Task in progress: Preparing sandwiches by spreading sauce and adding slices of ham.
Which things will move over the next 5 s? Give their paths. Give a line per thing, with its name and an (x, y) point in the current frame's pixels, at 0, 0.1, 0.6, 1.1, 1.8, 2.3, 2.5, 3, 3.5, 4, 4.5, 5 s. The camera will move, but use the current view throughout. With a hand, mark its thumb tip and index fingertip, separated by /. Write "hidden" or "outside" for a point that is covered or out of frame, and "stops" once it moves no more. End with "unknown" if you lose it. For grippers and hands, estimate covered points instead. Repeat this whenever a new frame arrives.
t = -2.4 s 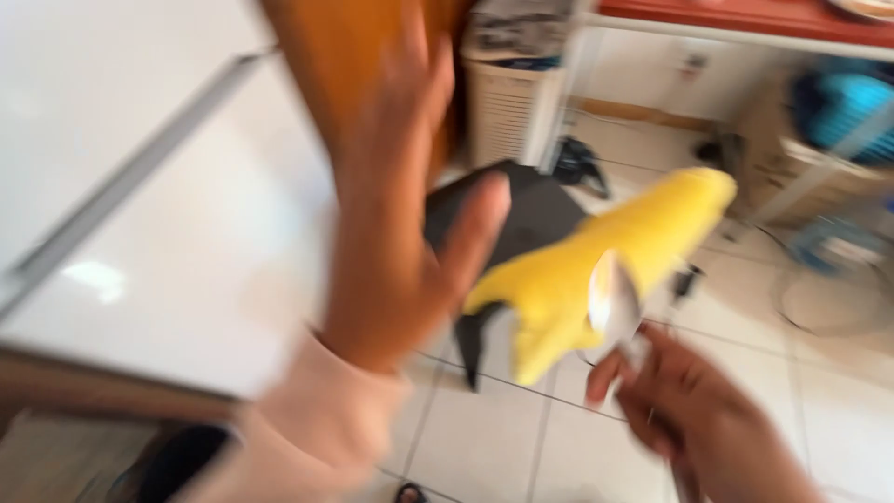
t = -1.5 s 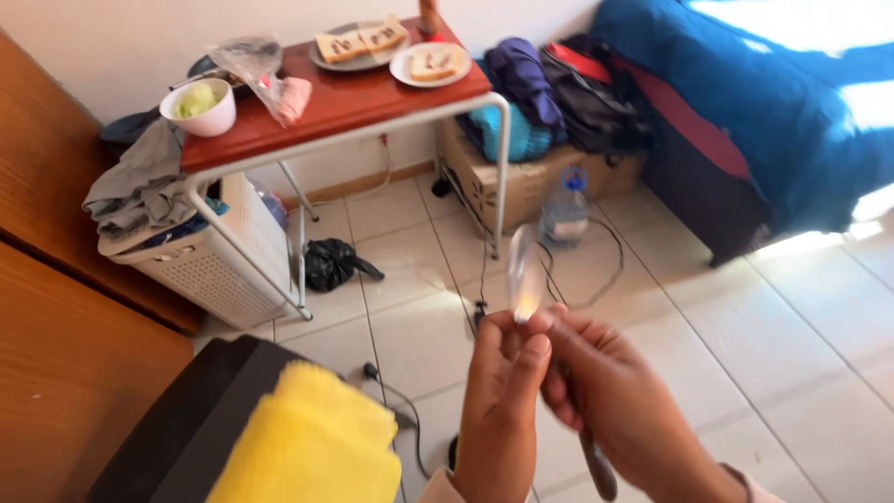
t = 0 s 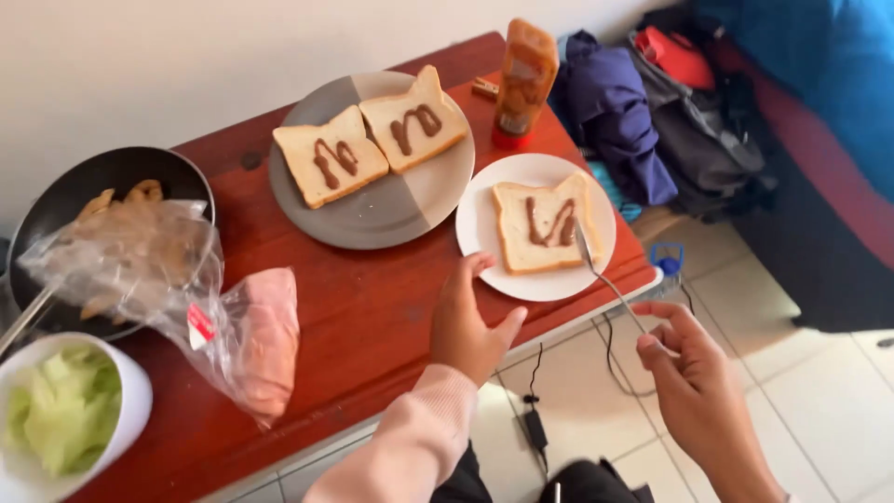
metal spoon: (617, 293) (610, 293) (600, 268) (546, 278) (597, 234) (586, 239) (544, 255) (567, 186) (567, 198) (621, 219) (647, 248) (661, 272)
left hand: (521, 312)/(488, 259) (515, 300)/(487, 245) (514, 287)/(488, 238) (515, 282)/(487, 241) (511, 281)/(483, 241) (511, 281)/(482, 242) (511, 281)/(482, 242) (514, 279)/(480, 238) stops
right hand: (633, 339)/(621, 317) (624, 332)/(617, 307) (608, 311)/(607, 270) (566, 318)/(558, 278) (605, 281)/(599, 241) (598, 284)/(589, 251) (579, 288)/(567, 255) (615, 191)/(587, 181) (632, 208)/(596, 200) (680, 229)/(642, 222) (709, 262)/(669, 251) (709, 290)/(666, 273)

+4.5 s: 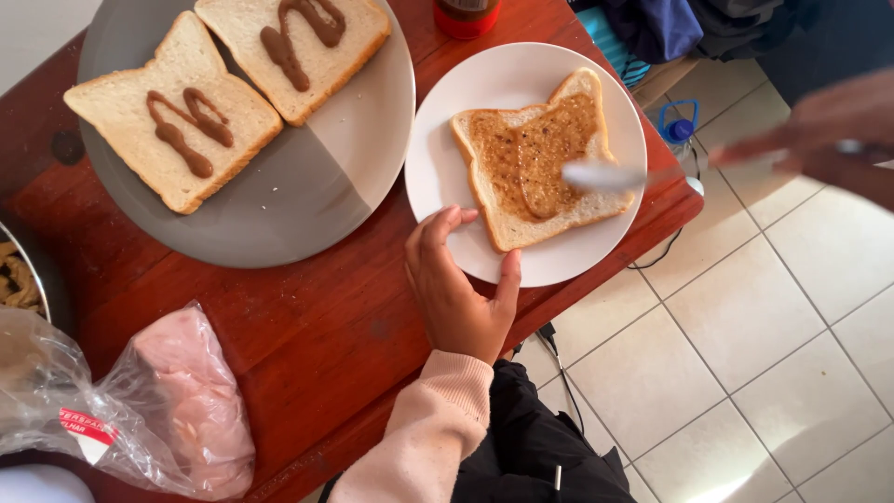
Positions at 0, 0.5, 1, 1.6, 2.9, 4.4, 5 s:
metal spoon: (677, 169) (698, 202) (706, 249) (551, 258) (589, 228) (713, 253) (389, 253)
left hand: (515, 250)/(458, 208) (513, 250)/(456, 208) (514, 255)/(459, 212) (494, 287)/(457, 239) (496, 320)/(469, 267) (519, 353)/(497, 306) (269, 273)/(203, 251)
right hand: (767, 184)/(708, 171) (765, 224)/(704, 204) (746, 296)/(713, 256) (583, 308)/(569, 261) (605, 286)/(590, 248) (789, 287)/(753, 248) (449, 293)/(405, 244)

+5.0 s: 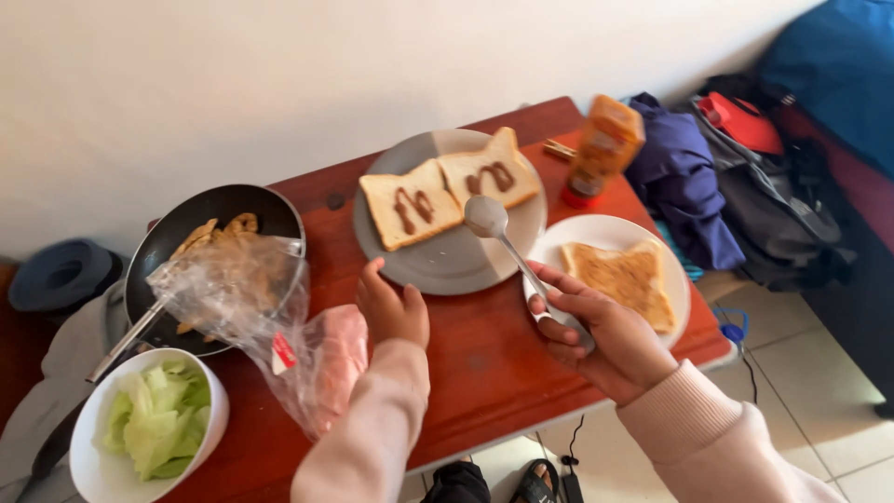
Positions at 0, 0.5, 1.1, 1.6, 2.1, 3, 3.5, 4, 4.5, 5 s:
metal spoon: (525, 267) (465, 233) (450, 234) (456, 211) (456, 194) (439, 171) (472, 214) (464, 218) (478, 202) (481, 210)
left hand: (413, 285)/(384, 257) (399, 276)/(372, 240) (425, 277)/(380, 237) (434, 263)/(379, 226) (437, 256)/(391, 218) (425, 250)/(388, 221) stops
right hand: (557, 294)/(532, 268) (483, 259)/(471, 235) (470, 258)/(455, 234) (470, 234)/(459, 216) (471, 215)/(457, 196) (472, 161)/(444, 160) (494, 200)/(480, 199) (493, 210)/(479, 207) (504, 211)/(490, 202) (498, 224)/(484, 213)

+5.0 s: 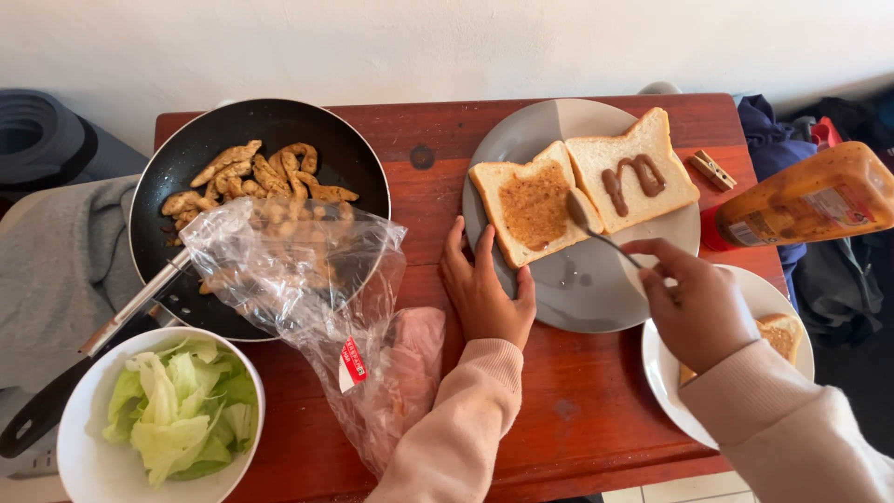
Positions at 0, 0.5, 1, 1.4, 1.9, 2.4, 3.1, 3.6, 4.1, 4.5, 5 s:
metal spoon: (617, 249) (549, 274) (588, 224) (584, 213) (540, 244) (598, 247) (685, 236) (692, 229) (689, 251) (697, 262) (643, 247)
large two-tone grey plate: (581, 214) (581, 214) (581, 214) (581, 214) (581, 214) (581, 214) (554, 216) (535, 209) (553, 209) (540, 186) (549, 180)
left hand: (523, 270)/(491, 226) (523, 270)/(491, 226) (524, 270)/(491, 225) (523, 270)/(491, 227) (523, 270)/(490, 225) (518, 266)/(486, 221) (471, 260)/(437, 210) (456, 260)/(411, 207) (470, 251)/(430, 187) (458, 238)/(407, 193) (446, 205)/(419, 158)
right hand: (638, 276)/(619, 253) (586, 306)/(567, 278) (611, 257)/(597, 233) (593, 246)/(579, 221) (565, 274)/(549, 245) (641, 264)/(628, 243) (707, 283)/(697, 247) (734, 256)/(717, 230) (736, 282)/(711, 256) (743, 293)/(719, 272) (686, 273)/(658, 249)

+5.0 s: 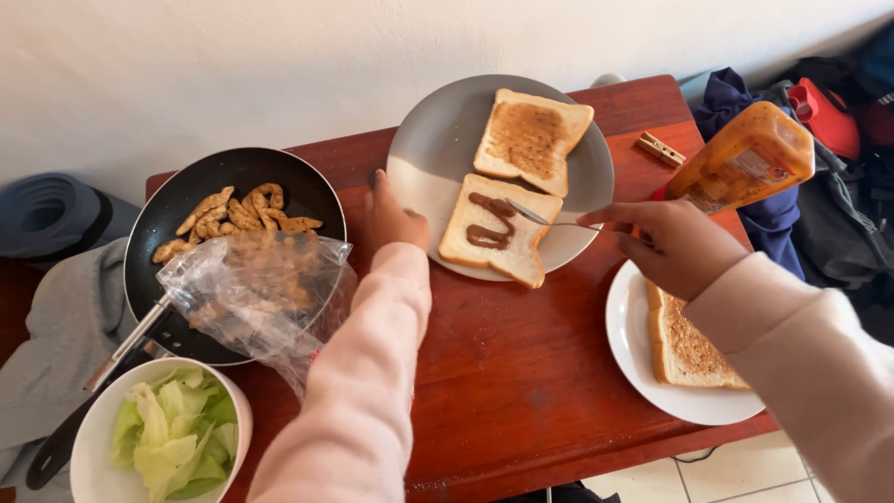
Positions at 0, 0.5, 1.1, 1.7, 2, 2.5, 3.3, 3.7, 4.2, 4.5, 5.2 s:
metal spoon: (573, 224) (538, 201) (503, 230) (535, 232) (539, 217) (514, 235) (538, 190) (562, 219) (519, 187) (490, 227) (489, 170)
left hand: (408, 216)/(377, 176) (435, 224)/(384, 202) (511, 277)/(422, 232) (501, 277)/(419, 233) stops
right hand: (613, 241)/(587, 223) (574, 220)/(547, 199) (534, 240)/(507, 224) (574, 248)/(546, 229) (577, 233)/(552, 220) (551, 248)/(529, 234) (573, 201)/(547, 188) (601, 227)/(570, 212) (545, 200)/(522, 185) (528, 233)/(506, 219) (523, 156)/(494, 162)

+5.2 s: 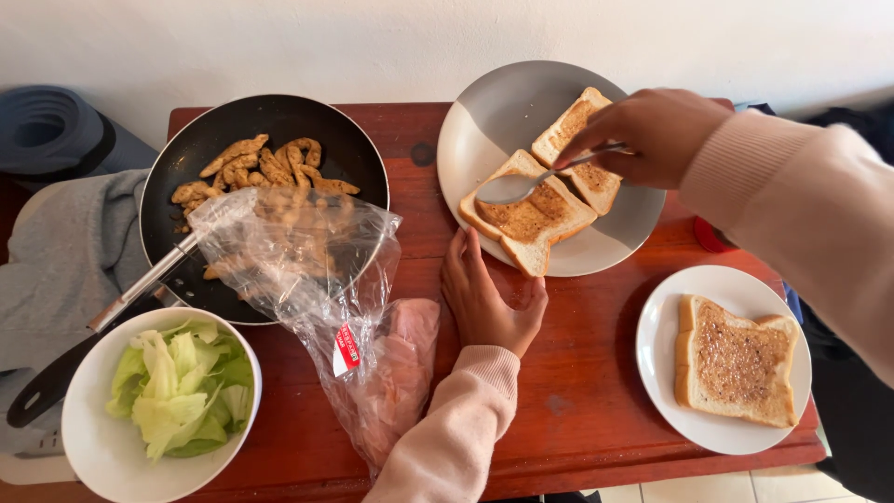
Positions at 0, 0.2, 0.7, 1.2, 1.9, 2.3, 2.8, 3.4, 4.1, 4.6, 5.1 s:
metal spoon: (552, 170) (543, 174) (584, 218) (598, 228) (576, 182) (586, 213) (569, 240) (595, 192) (580, 198) (557, 213) (562, 213)
right hand: (592, 162)/(559, 163) (580, 168)/(548, 169) (622, 202)/(595, 203) (637, 217)/(602, 215) (623, 184)/(594, 175) (630, 231)/(604, 213) (615, 256)/(592, 242) (639, 208)/(607, 191) (613, 220)/(588, 201) (595, 235)/(567, 214) (596, 239)/(566, 216)

